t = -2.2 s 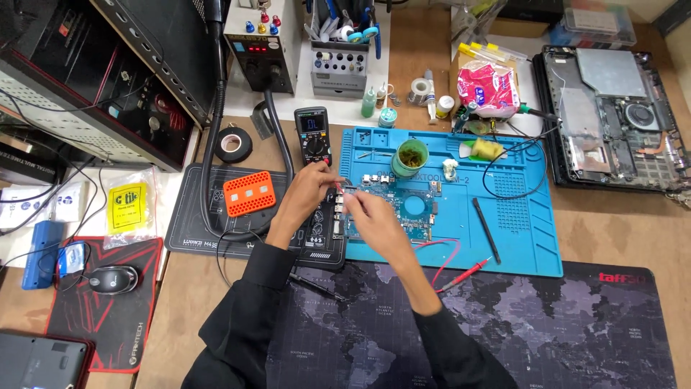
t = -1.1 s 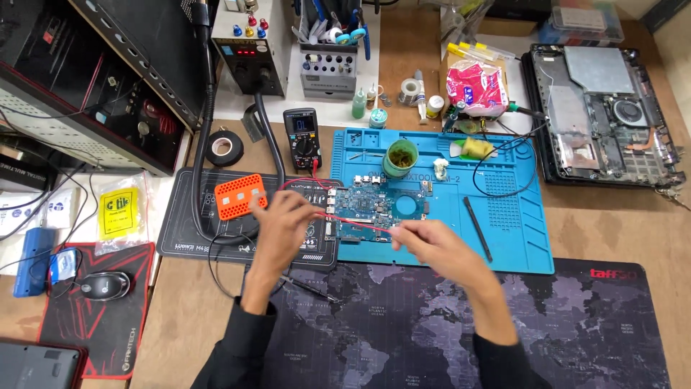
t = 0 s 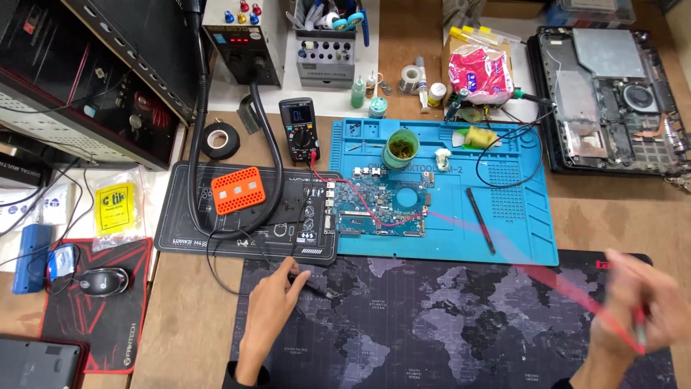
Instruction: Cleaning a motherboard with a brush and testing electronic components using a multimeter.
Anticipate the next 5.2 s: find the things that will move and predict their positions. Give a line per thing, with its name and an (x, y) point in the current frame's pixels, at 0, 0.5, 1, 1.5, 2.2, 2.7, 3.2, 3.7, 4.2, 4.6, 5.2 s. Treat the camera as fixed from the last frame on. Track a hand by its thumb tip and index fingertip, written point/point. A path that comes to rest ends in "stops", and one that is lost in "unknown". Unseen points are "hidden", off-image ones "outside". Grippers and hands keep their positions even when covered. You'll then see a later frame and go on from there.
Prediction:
red multimeter probe: (639, 324) (419, 270) (421, 213) (410, 216) (405, 215) (402, 215) (403, 215) (432, 216) (435, 233) (422, 233) (424, 232)
black multimeter probe: (309, 285) (277, 276) (327, 208) (348, 202) (351, 206) (351, 209) (351, 210) (348, 201) (370, 217) stops
left hand: (307, 274)/(297, 281) (270, 269)/(252, 271) (335, 208)/(316, 206) (366, 202)/(370, 199) (369, 203)/(374, 201) (370, 203)/(374, 202) (371, 204)/(375, 203) (362, 200)/(366, 198) (390, 215)/(392, 213) stops
right hand: (625, 260)/(620, 257) (414, 262)/(404, 259) (408, 206)/(404, 201) (397, 207)/(396, 209) (393, 205)/(390, 206) (391, 207)/(389, 208) (391, 207)/(389, 208) (423, 206)/(418, 204) (421, 226)/(422, 224) (412, 227)/(410, 225) (413, 225)/(410, 223)

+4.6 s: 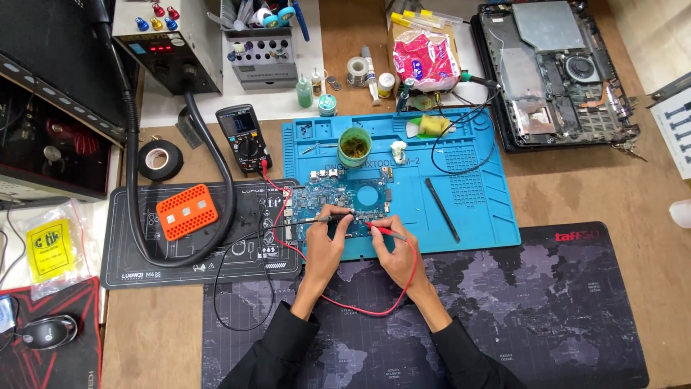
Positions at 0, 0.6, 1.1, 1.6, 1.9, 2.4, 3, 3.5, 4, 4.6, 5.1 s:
red multimeter probe: (387, 231) (388, 230) (389, 230) (388, 231) (404, 229) (398, 228) (397, 228) (397, 228) (397, 229) (414, 225) (412, 228)
left hand: (348, 216)/(349, 216) (348, 220)/(350, 220) (349, 219)/(350, 220) (350, 219)/(351, 220) (349, 216)/(352, 217) (360, 220)/(360, 220) (362, 220)/(361, 220) (362, 220)/(361, 221) (363, 221)/(362, 221) (340, 213)/(342, 212) (352, 213)/(353, 214)
right hand: (374, 229)/(372, 226) (374, 226)/(372, 224) (376, 225)/(373, 224) (375, 226)/(372, 226) (392, 221)/(388, 224) (387, 224)/(383, 224) (386, 223)/(384, 224) (385, 224)/(384, 226) (387, 225)/(385, 226) (404, 219)/(402, 218) (403, 222)/(399, 225)

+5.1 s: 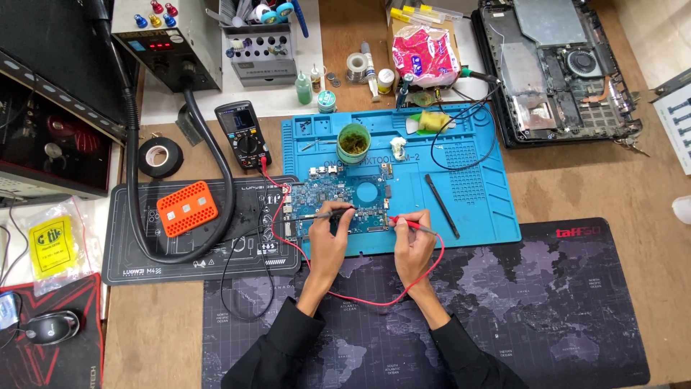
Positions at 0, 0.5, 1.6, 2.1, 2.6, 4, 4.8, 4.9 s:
black multimeter probe: (329, 215) (358, 202) (357, 204) (356, 204) (355, 205) (357, 193) stops
left hand: (351, 209)/(352, 210) (373, 203)/(371, 206) (375, 206)/(372, 209) (374, 207)/(372, 210) (373, 208)/(372, 211) (380, 197)/(376, 198) stops

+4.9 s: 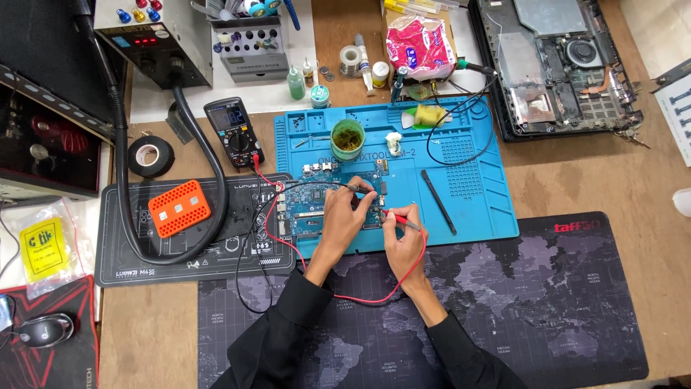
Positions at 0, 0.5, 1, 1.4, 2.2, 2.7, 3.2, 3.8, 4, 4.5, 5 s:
red multimeter probe: (404, 220) (412, 217) (409, 215) (406, 217) (422, 221) (422, 230) (365, 202) (347, 193) stops
black multimeter probe: (353, 189) (258, 202) (247, 215) (250, 218) (257, 236) (262, 222) stops
blue laptop motherboard: (333, 199) (333, 199) (333, 199) (333, 199) (339, 215) (347, 213) stops
left hand: (375, 195)/(372, 197) (274, 193)/(276, 192) (255, 206)/(261, 200) (262, 207)/(264, 203) (272, 227)/(274, 225) (277, 215)/(282, 213) stops
right hand: (392, 213)/(390, 216) (403, 208)/(399, 205) (399, 209)/(396, 205) (397, 210)/(396, 205) (415, 214)/(410, 212) (415, 226)/(411, 222) (350, 200)/(349, 196) (334, 193)/(334, 191) stops

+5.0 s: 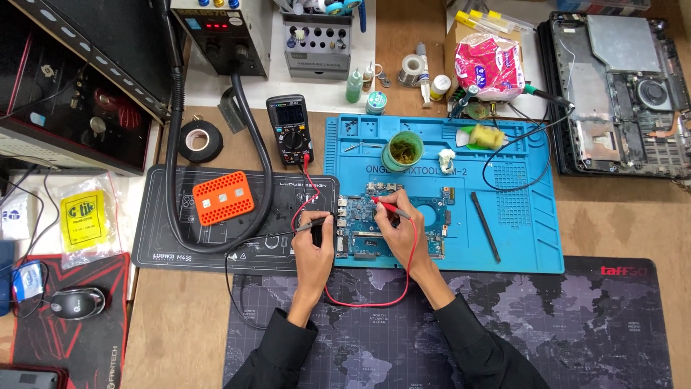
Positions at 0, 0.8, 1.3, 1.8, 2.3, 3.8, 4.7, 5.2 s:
red multimeter probe: (392, 207) (392, 207) (393, 207) (393, 207) (392, 208) (392, 210) (483, 219) (477, 229)
right hand: (379, 205)/(379, 206) (379, 205)/(378, 204) (379, 205)/(379, 204) (379, 205)/(379, 204) (379, 206)/(378, 205) (379, 206)/(378, 206) (474, 211)/(472, 206) (468, 221)/(467, 216)

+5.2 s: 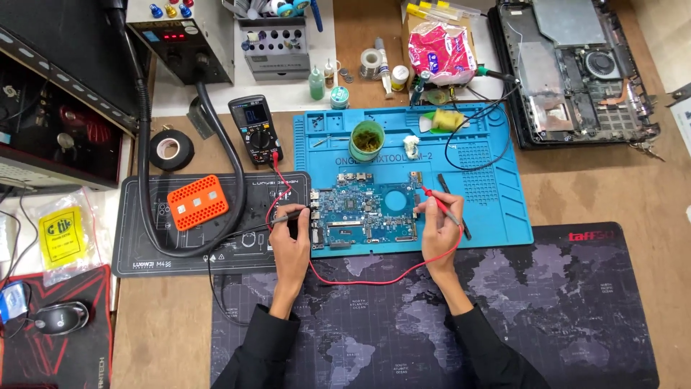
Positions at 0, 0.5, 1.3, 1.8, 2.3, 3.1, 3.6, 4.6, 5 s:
red multimeter probe: (443, 206) (440, 213) (423, 224) (415, 222) (423, 219) (448, 217) (426, 222) (419, 227) (418, 226)
black multimeter probe: (288, 216) (287, 219) (289, 220) (291, 219) (290, 219) (290, 219) (328, 215) (361, 212) (360, 211)
left hand: (301, 210)/(305, 210) (299, 212)/(303, 208) (303, 214)/(305, 211) (304, 213)/(307, 211) (305, 212)/(308, 212) (306, 212)/(309, 210) (347, 213)/(348, 214) (380, 213)/(379, 217) (380, 213)/(379, 218)
right hand: (433, 199)/(432, 195) (434, 200)/(424, 194) (415, 217)/(410, 224) (410, 216)/(404, 224) (419, 213)/(411, 219) (447, 217)/(434, 213) (412, 219)/(412, 216) (406, 225)/(405, 223) (405, 225)/(405, 223)

